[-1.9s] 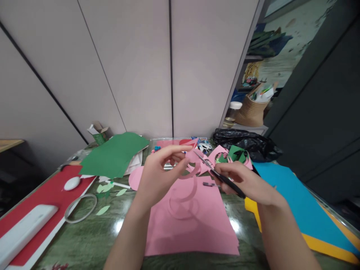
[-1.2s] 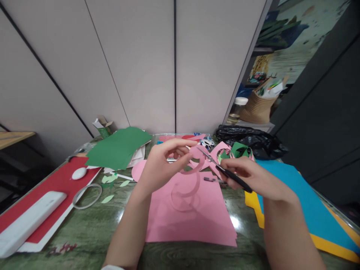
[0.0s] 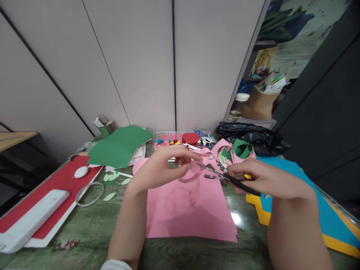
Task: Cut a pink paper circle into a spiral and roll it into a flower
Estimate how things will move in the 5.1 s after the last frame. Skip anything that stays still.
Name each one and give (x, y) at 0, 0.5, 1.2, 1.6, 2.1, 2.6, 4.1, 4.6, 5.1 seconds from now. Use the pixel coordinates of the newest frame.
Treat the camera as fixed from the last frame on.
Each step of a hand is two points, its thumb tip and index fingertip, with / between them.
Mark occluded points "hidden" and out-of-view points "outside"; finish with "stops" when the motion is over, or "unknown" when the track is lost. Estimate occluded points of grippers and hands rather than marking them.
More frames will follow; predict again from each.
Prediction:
black-handled scissors: (227, 177) (222, 163) (221, 164) (221, 165) (222, 167) (223, 168) (258, 185) (256, 201) (256, 201)
pink paper spiral: (192, 169) (195, 156) (194, 160) (194, 161) (194, 161) (194, 161) (203, 165) (191, 185) (189, 191)
left hand: (190, 165)/(204, 161) (196, 150)/(198, 137) (196, 151)/(200, 139) (194, 153)/(200, 142) (193, 155)/(200, 143) (192, 154)/(199, 144) (200, 157)/(205, 148) (188, 178)/(187, 167) (182, 186)/(185, 186)
right hand: (232, 186)/(249, 187) (224, 172)/(238, 174) (223, 174)/(237, 176) (223, 175)/(235, 179) (224, 175)/(235, 181) (227, 174)/(241, 180) (260, 192)/(268, 191) unknown

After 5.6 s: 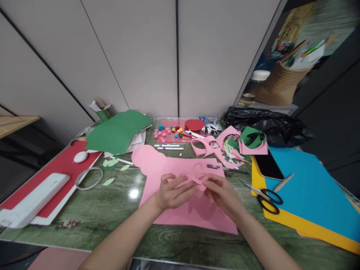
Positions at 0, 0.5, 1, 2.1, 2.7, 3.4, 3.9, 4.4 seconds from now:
pink paper spiral: (199, 179) (195, 181) (196, 181) (193, 172) (192, 174) (193, 175) (189, 172) (189, 172)
left hand: (188, 189)/(198, 192) (192, 175)/(187, 172) (192, 178)/(189, 173) (191, 177)/(188, 171) (194, 180)/(194, 177) (189, 175)/(188, 170) (178, 182)/(182, 172) (185, 218)/(186, 192)
right hand: (203, 180)/(200, 181) (200, 184)/(197, 180) (203, 185)/(197, 174) (199, 177)/(200, 169) (195, 180)/(196, 173) (198, 177)/(198, 172) (207, 173)/(205, 168) (208, 183)/(198, 175)

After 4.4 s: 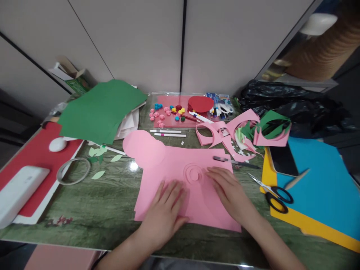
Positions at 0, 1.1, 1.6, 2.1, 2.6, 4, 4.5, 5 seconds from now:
pink paper spiral: (193, 174) (193, 174) (193, 174) (196, 183) (194, 183) (197, 182) stops
thin roll of tape: (74, 171) (74, 171) (74, 171) (74, 171) (74, 171) (74, 171) (75, 169) (122, 170)
left hand: (188, 220)/(189, 191) (181, 200)/(185, 184) (181, 222)/(186, 197) unknown
right hand: (215, 183)/(204, 173) (208, 218)/(199, 201) (215, 220)/(206, 199) (201, 210)/(195, 187) (197, 210)/(192, 182) (192, 208)/(194, 175) unknown

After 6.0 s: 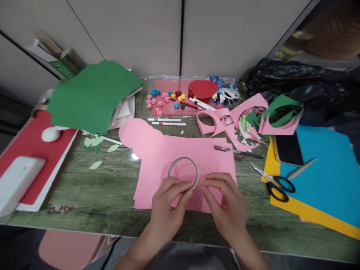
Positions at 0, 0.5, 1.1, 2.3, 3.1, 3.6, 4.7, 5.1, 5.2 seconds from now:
thin roll of tape: (183, 174) (181, 174) (180, 173) (126, 166) stops
small white piece of tape: hidden hidden hidden (203, 185) (200, 194) stops
left hand: (189, 193)/(195, 183) (190, 189)/(193, 186) (188, 192)/(194, 189) (200, 193)/(203, 190) (200, 197)/(202, 193) (199, 197)/(200, 196) (198, 192)/(198, 195) stops
right hand: (204, 186)/(201, 185) (202, 188)/(196, 183) (198, 188)/(197, 188) (212, 199)/(205, 188) (209, 205)/(201, 194) (210, 207)/(201, 197) (203, 203)/(200, 191) stops

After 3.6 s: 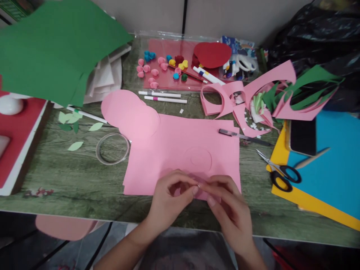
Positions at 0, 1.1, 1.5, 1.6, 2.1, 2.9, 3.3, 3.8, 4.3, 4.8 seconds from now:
small white piece of tape: (199, 185) (197, 182) (198, 183) (199, 184) (198, 185) (200, 186) (199, 174) (198, 162) (196, 160) (195, 159)
left hand: (198, 188)/(199, 186) (197, 182)/(196, 185) (197, 184)/(197, 186) (198, 184)/(197, 187) (197, 186)/(196, 189) (196, 189)/(198, 186) (186, 194)/(193, 179) (189, 180)/(194, 164) stops
right hand: (210, 198)/(201, 188) (202, 194)/(199, 181) (204, 194)/(201, 182) (204, 194)/(202, 182) (209, 192)/(198, 184) (206, 187)/(206, 185) (227, 195)/(229, 195) (204, 161)/(201, 164) (202, 160)/(199, 161) (201, 159)/(198, 160)

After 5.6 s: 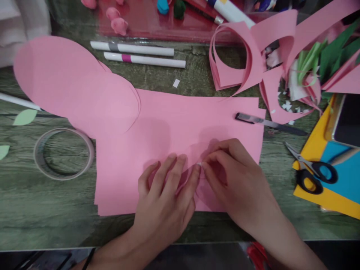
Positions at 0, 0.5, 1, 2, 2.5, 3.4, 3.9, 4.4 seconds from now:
pink paper spiral: (201, 164) (201, 164) (201, 164) (201, 164) (196, 163) (193, 154) (204, 173) (210, 167)
left hand: (191, 189)/(200, 168) (191, 189)/(199, 168) (190, 188)/(199, 168) (194, 190)/(198, 168) (191, 180)/(194, 171) (192, 135)/(194, 134) (207, 151)/(213, 142) (216, 146)/(213, 146)
right hand: (207, 163)/(204, 165) (213, 165)/(210, 168) (207, 165)/(213, 162) (206, 163)/(208, 158) (207, 165)/(212, 161) (208, 165)/(210, 161) (242, 140)/(226, 142) (242, 146)/(223, 149)

